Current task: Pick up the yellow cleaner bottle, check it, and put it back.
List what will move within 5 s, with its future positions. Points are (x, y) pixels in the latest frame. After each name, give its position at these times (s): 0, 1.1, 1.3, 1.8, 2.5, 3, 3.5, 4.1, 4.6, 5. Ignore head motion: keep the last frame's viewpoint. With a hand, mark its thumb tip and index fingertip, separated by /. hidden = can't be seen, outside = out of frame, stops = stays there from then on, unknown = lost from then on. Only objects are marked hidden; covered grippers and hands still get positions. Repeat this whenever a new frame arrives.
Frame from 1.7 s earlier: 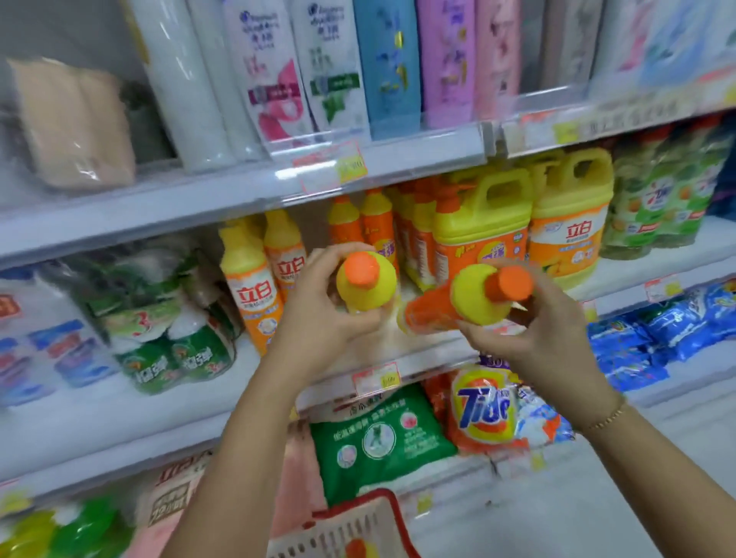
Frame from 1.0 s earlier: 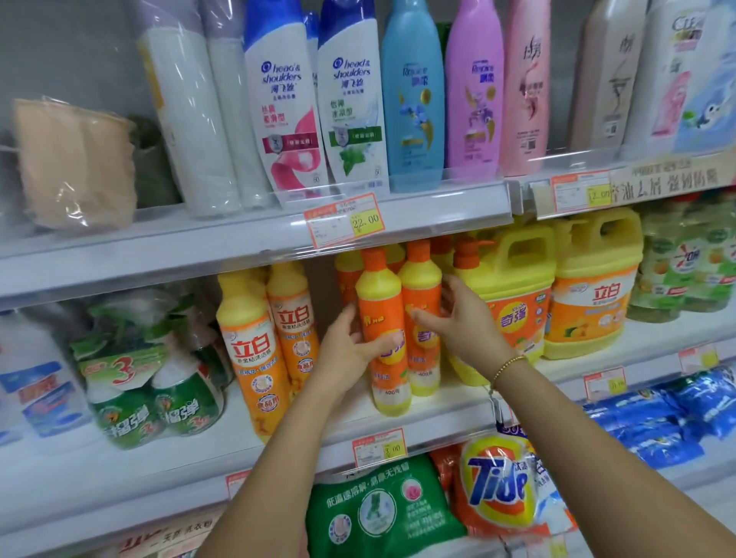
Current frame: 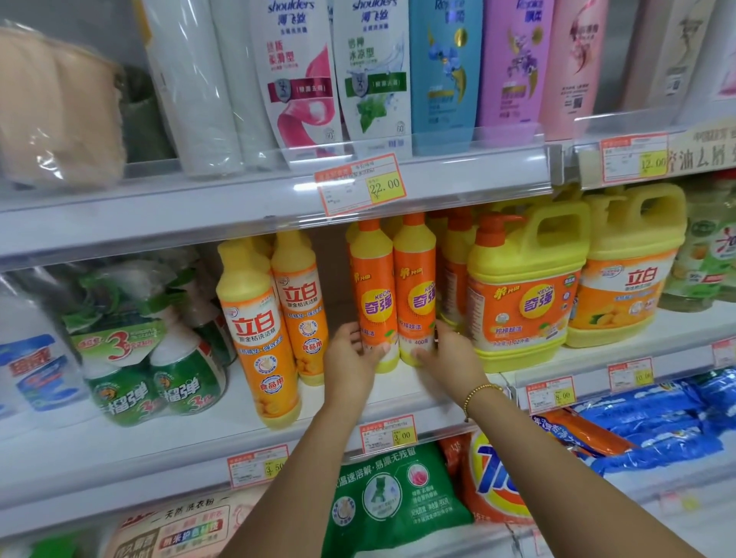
small yellow bottle with orange cap: (375, 297) (376, 331) stops
small yellow bottle with orange cap: (415, 288) (413, 325) stops
left hand: (388, 344)/(365, 324) outside outside outside outside outside outside outside outside/(608, 508) outside/(677, 535)
right hand: (415, 349)/(423, 321) (383, 519)/(411, 521) outside outside outside outside outside outside outside outside

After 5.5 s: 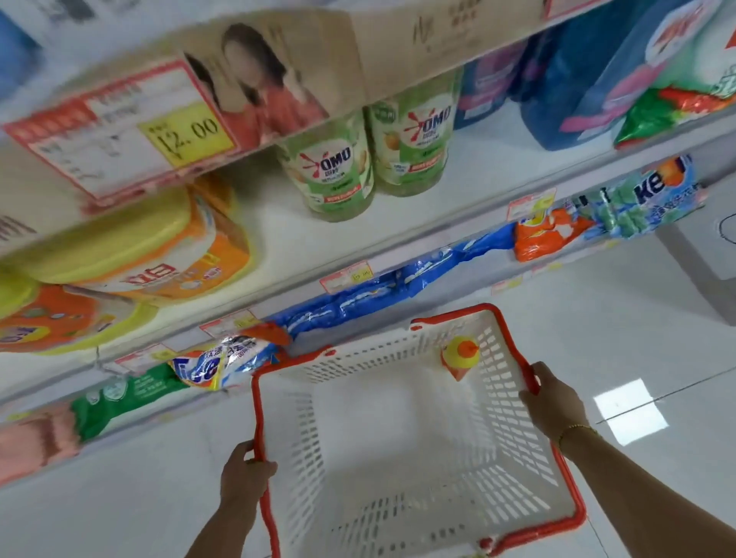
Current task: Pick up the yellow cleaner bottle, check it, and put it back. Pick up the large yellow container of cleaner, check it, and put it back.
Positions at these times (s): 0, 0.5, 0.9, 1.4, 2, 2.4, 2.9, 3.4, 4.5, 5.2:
white shopping basket with red rim: (405, 443) (408, 420) (414, 414) (303, 391) stops
large yellow jug with orange pump: (57, 316) (57, 316) (57, 316) (57, 316) (3, 292) outside (77, 498) outside outside outside
left hand: (273, 474)/(263, 452) (291, 452)/(279, 432) (288, 447)/(274, 428) (58, 376)/(63, 380) (55, 331)/outside (69, 369)/outside (106, 519)/(46, 528) (50, 516)/outside outside outside
right hand: (526, 391)/(525, 376) (506, 369)/(504, 356) (503, 363)/(507, 344) (280, 326)/(280, 317) (228, 318)/(219, 302) (187, 348)/(179, 324) (132, 473)/(117, 412) (145, 489)/(63, 505) outside outside

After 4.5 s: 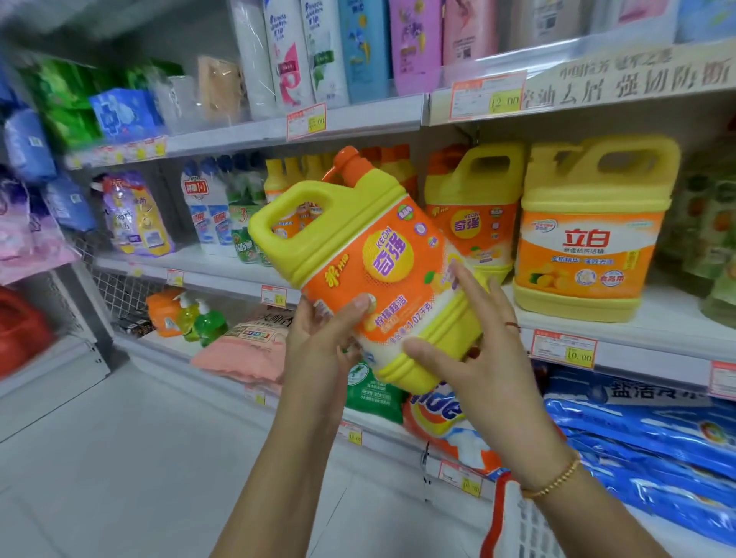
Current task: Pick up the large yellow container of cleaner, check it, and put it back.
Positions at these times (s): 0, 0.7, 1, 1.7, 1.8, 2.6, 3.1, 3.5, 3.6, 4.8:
large yellow jug with orange pump: (377, 270) (394, 288) (351, 330) (341, 446) (344, 483) (354, 495) (361, 495) stops
large yellow jug with orange pump: (474, 213) (474, 213) (474, 213) (474, 213) (474, 213) (474, 213) (474, 213) (471, 217) (472, 217) (466, 257)
left hand: (372, 306)/(346, 270) (357, 305)/(361, 279) (290, 291)/(321, 279) (328, 443)/(326, 381) (341, 487)/(344, 421) (337, 505)/(336, 468) (422, 290)/(417, 292) (464, 242)/(437, 224) (466, 243)/(443, 225) (461, 323)/(406, 269)
right hand: (405, 340)/(453, 254) (450, 393)/(389, 339) (454, 333)/(375, 366) (399, 413)/(395, 411) (397, 424)/(396, 406) (376, 478)/(377, 460) (526, 289)/(533, 285) (534, 318)/(545, 319) (533, 317)/(543, 319) (484, 315)/(539, 240)

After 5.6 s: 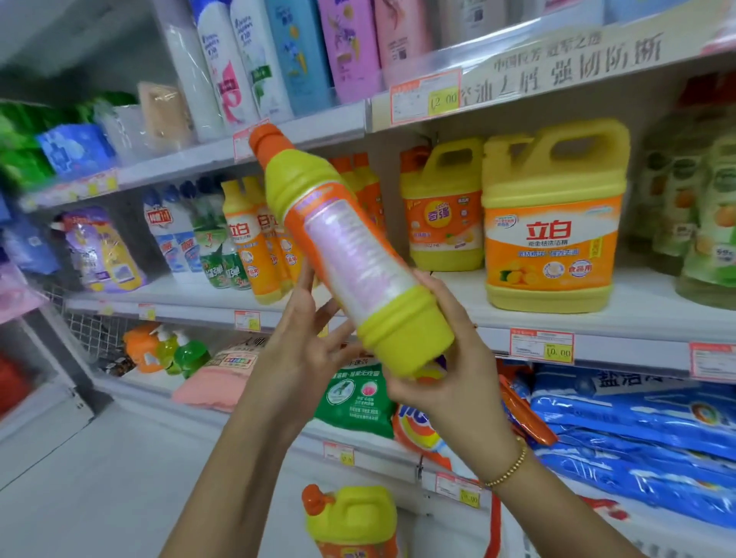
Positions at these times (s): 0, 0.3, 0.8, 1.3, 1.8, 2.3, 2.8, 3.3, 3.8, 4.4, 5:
large yellow jug with orange pump: (351, 253) (355, 274) (337, 247) (345, 323) (343, 396) outside outside outside outside stops
large yellow jug with orange pump: (443, 207) (443, 207) (443, 207) (443, 207) (443, 207) (443, 207) (443, 207) (443, 207) (443, 207) (452, 208) (438, 223)
left hand: (325, 276)/(329, 258) (338, 313)/(339, 287) (362, 287)/(325, 255) (306, 295)/(313, 271) (293, 330)/(306, 313) (329, 553)/(335, 467) outside/(338, 537) outside/(319, 543) (391, 326)/(383, 346) (452, 221)/(425, 207) (426, 254)/(401, 226)
right hand: (378, 375)/(412, 274) (412, 340)/(401, 295) (374, 361)/(411, 261) (443, 352)/(405, 349) (413, 385)/(394, 395) (391, 479)/(385, 456) (391, 539)/(386, 512) (370, 557)/(365, 524) (508, 301)/(517, 290) (543, 306)/(556, 319) (539, 307)/(545, 306)

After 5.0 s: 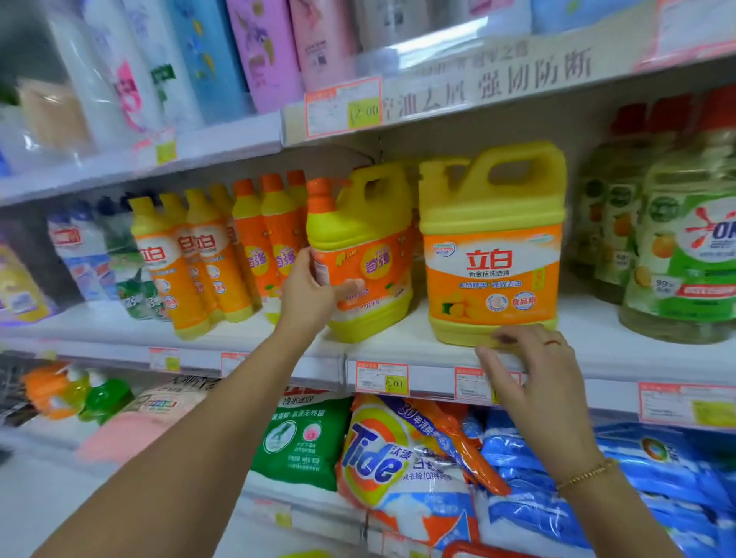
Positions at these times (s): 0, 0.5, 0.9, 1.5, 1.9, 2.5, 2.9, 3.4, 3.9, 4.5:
large yellow jug with orange pump: (363, 253) (344, 265) (249, 334) (247, 306) (243, 359) (229, 357) (181, 469) (225, 477) outside outside
left hand: (364, 284)/(336, 253) (346, 365)/(272, 288) (275, 372)/(229, 335) (249, 355)/(245, 313) (243, 375)/(252, 353) (254, 400)/(264, 329) (113, 429)/(194, 370) (185, 400)/(208, 377) outside outside
right hand: (482, 347)/(490, 343) (391, 357)/(439, 270) (320, 471)/(297, 373) (274, 413)/(325, 335) (306, 375)/(343, 305) (264, 522)/(313, 343) (338, 508)/(262, 495) (344, 443)/(286, 469) outside/(263, 534) outside

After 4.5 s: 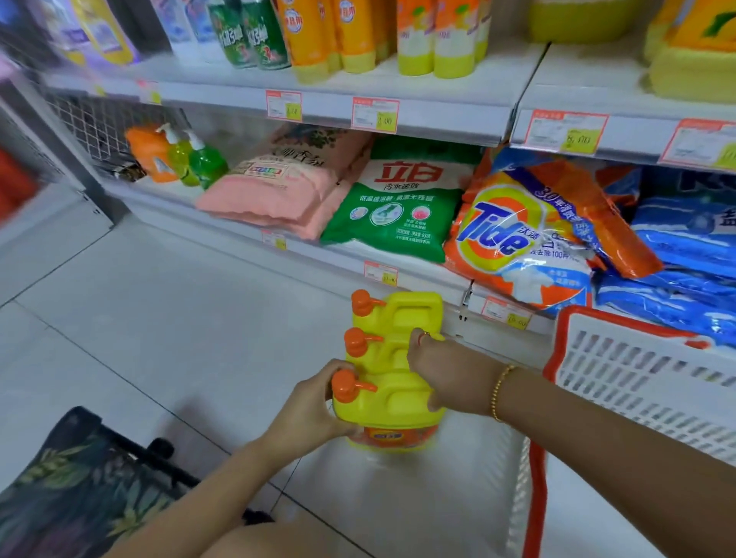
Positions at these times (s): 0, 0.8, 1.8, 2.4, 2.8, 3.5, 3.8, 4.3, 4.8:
large yellow jug with orange pump: (581, 21) (581, 21) outside outside outside outside outside outside outside
left hand: (363, 432)/(357, 377) (357, 317)/(340, 330) outside outside outside outside outside outside outside
right hand: (430, 399)/(416, 359) (450, 330)/(453, 326) (712, 89)/(726, 112) (718, 90)/(726, 113) (707, 64)/outside (560, 172)/outside (627, 78)/outside outside (539, 119)/outside

